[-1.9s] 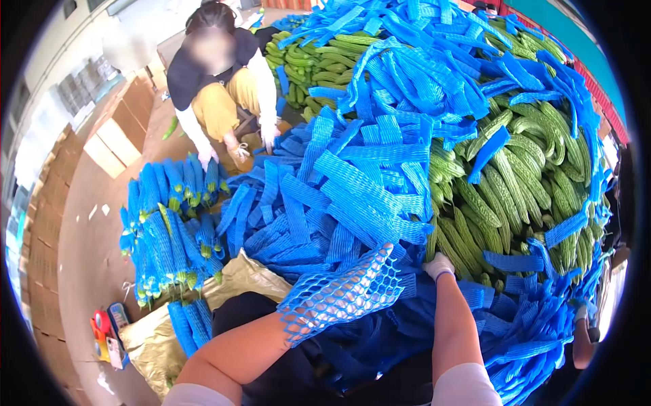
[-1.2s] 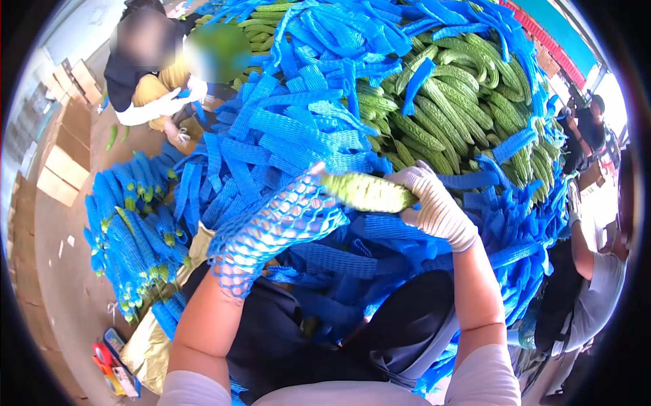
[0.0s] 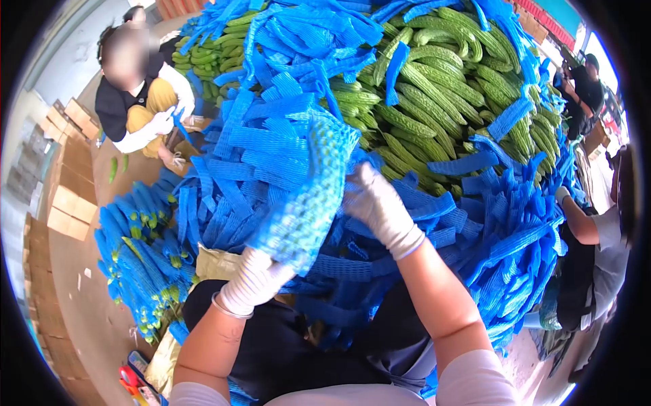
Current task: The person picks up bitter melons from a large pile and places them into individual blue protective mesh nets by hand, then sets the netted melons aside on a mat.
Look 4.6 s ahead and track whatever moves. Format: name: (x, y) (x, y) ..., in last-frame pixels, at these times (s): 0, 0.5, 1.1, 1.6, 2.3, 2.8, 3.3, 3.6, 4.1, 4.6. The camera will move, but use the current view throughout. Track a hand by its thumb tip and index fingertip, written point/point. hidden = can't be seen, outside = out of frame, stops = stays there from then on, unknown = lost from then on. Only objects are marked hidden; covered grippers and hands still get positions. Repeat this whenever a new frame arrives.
green bitter melon: (307, 198) (235, 229) (205, 330) hidden hidden hidden hidden hidden hidden hidden
blue foam mesh net: (308, 195) (232, 221) (205, 330) hidden hidden hidden hidden hidden hidden hidden
blue foam mesh net: hidden hidden hidden (305, 262) (322, 227) (332, 206) (309, 210) (276, 227) (335, 168) (331, 205)
left hand: (300, 260)/(298, 220) (217, 212)/(236, 194) (211, 330)/(195, 328) (211, 309)/(201, 299) (284, 229)/(299, 225) (326, 210)/(331, 208) (275, 205)/(285, 206) (345, 266)/(357, 238) (296, 216)/(300, 200) (302, 224)/(307, 205)
right hand: (359, 171)/(351, 168) (310, 213)/(294, 183) (311, 225)/(312, 213) (322, 267)/(320, 247) (345, 229)/(333, 221) (336, 214)/(328, 185) (321, 214)/(316, 203) (312, 222)/(305, 214) (309, 222)/(313, 214) (298, 259)/(295, 253)

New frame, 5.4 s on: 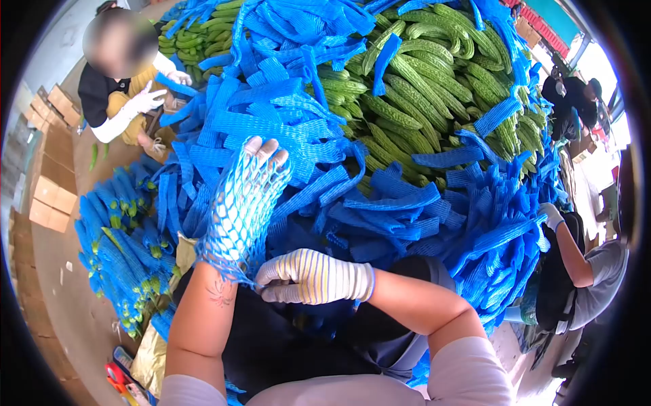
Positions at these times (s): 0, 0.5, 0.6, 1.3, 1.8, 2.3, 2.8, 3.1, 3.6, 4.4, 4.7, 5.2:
blue foam mesh net: (242, 215) (243, 242) (247, 243) (270, 246) (269, 242) (312, 202) (325, 201) (314, 225) (310, 220) (176, 340) (181, 318) hidden
green bitter melon: hidden (385, 109) (385, 109) (440, 99) (320, 179) (313, 208) (332, 187) (304, 215) (307, 226) (180, 340) (181, 318) hidden
left hand: (264, 177)/(274, 144) (280, 177)/(275, 171) (285, 175)/(269, 173) (323, 219)/(309, 183) (304, 200)/(310, 176) (278, 247)/(284, 215) (330, 281)/(337, 256) (270, 200)/(259, 171) (227, 181)/(223, 169) (164, 329)/(158, 318) (193, 326)/(177, 312) (159, 269)/(156, 256)
right hand: (269, 297)/(263, 290) (394, 131)/(400, 114) (401, 128)/(405, 111) (441, 170)/(443, 149) (318, 212)/(294, 207) (358, 153)/(357, 165) (351, 180)/(329, 167) (319, 223)/(304, 195) (327, 224)/(300, 207) (317, 211)/(309, 198) (297, 218)/(300, 209) (312, 275)/(317, 260)

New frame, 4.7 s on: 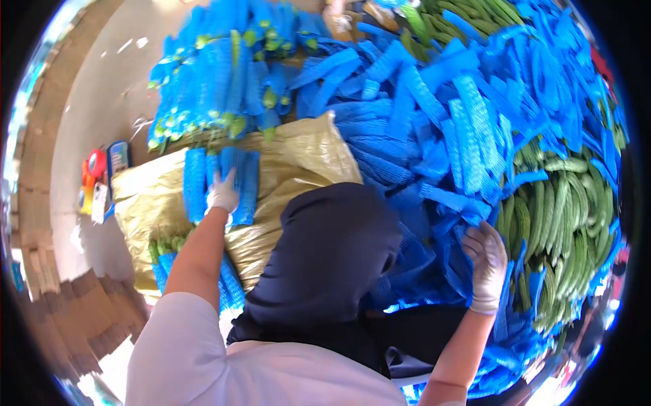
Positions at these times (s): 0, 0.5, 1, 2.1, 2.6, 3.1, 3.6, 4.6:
blue foam mesh net: hidden (406, 239) (480, 257) (509, 245) (493, 232) (513, 210) (484, 209) (457, 228)
left hand: (235, 195)/(232, 168) (305, 130)/(310, 114) (492, 249)/(495, 239) (505, 244)/(508, 242) (495, 309)/(511, 301) (489, 204)/(497, 198) (465, 225)/(487, 217) (474, 238)/(500, 225)
right hand: (493, 237)/(481, 223) (404, 261)/(413, 252) (521, 263)/(532, 236) (507, 257)/(507, 227) (506, 230)/(496, 227) (476, 241)/(483, 237) (449, 266)/(448, 259) (452, 287)/(449, 279)

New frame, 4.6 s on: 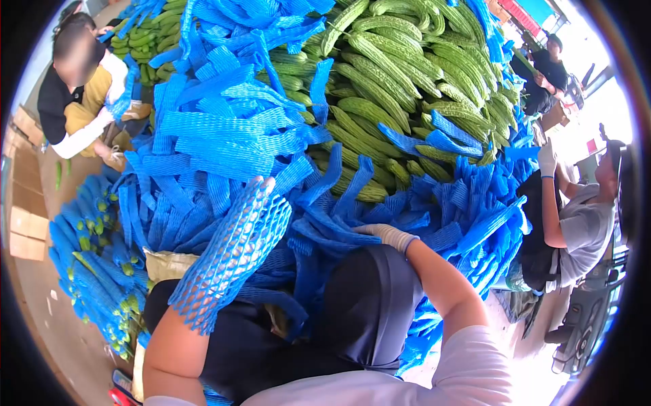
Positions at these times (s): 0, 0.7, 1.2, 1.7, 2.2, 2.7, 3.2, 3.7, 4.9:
blue foam mesh net: (232, 256) (236, 257) (248, 262) (213, 267) (229, 269) (263, 202) (291, 197) (198, 235) (162, 344)
green bitter melon: (399, 172) (399, 172) (400, 164) (272, 177) (272, 198) (261, 208) (296, 200) (203, 234) (163, 343)
left hand: (271, 230)/(273, 196) (268, 225)/(275, 192) (293, 243)/(299, 232) (251, 225)/(253, 200) (264, 230)/(268, 215) (219, 265)/(223, 225) (208, 247)/(227, 241) (179, 224)/(208, 212) (177, 349)/(162, 348)
right hand: (356, 240)/(350, 234) (391, 178)/(397, 161) (385, 181)/(397, 139) (249, 244)/(236, 216) (259, 196)/(254, 199) (318, 152)/(325, 142) (299, 188)/(284, 169) (445, 133)/(426, 104) (289, 231)/(285, 204)

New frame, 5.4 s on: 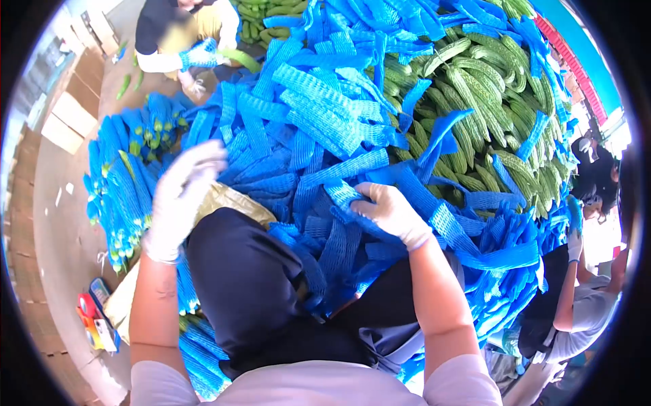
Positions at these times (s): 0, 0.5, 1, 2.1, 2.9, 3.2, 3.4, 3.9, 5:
blue foam mesh net: (348, 201) (379, 169) (404, 150) (415, 132) (394, 137) (404, 168) (379, 180) (352, 175) (321, 194)
left hand: (213, 171)/(219, 148) (372, 158)/(373, 158) (377, 152)/(375, 146) (364, 182)/(358, 173) (333, 137)/(348, 121) (373, 169)/(385, 159) (358, 189)/(368, 171) (382, 185)/(402, 162) (363, 195)/(371, 160)
right hand: (354, 208)/(352, 199) (381, 182)/(400, 145) (382, 178)/(374, 146) (378, 172)/(381, 164) (354, 187)/(355, 177) (401, 162)/(394, 159) (347, 223)/(345, 210) (349, 245)/(343, 235) (464, 148)/(474, 144)

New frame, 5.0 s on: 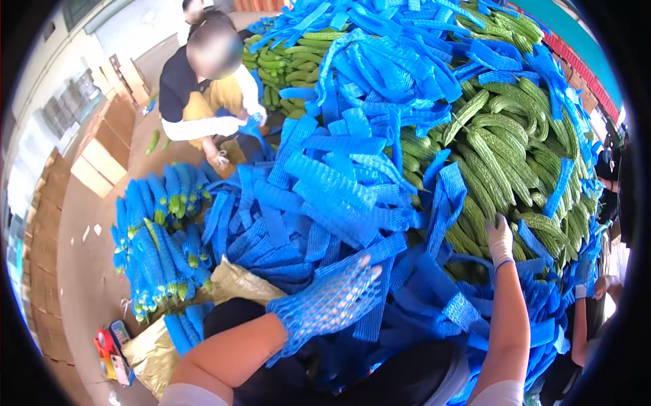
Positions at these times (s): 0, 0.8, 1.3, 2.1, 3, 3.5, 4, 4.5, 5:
blue foam mesh net: (325, 303) (331, 303) (327, 322) (378, 296) (369, 354) (328, 331) (343, 298) (358, 332) (339, 350)
green bitter melon: (476, 221) (467, 219) (431, 230) (391, 278) (366, 312) (334, 308) (351, 286) (364, 318) (348, 328)
left hand: (369, 303)/(377, 271) (375, 302)/(384, 264) (386, 304)/(386, 263) (342, 344)/(351, 305) (334, 293)/(336, 286) (345, 303)/(357, 290) (351, 309)/(331, 255) (377, 342)/(367, 280) (325, 293)/(380, 306)
right hand: (487, 221)/(498, 214) (481, 247)/(470, 258) (388, 289)/(375, 272) (430, 256)/(413, 246) (402, 333)/(349, 310) (384, 306)/(402, 274) (361, 315)/(373, 296) (391, 300)/(400, 293) (378, 322)/(384, 309)

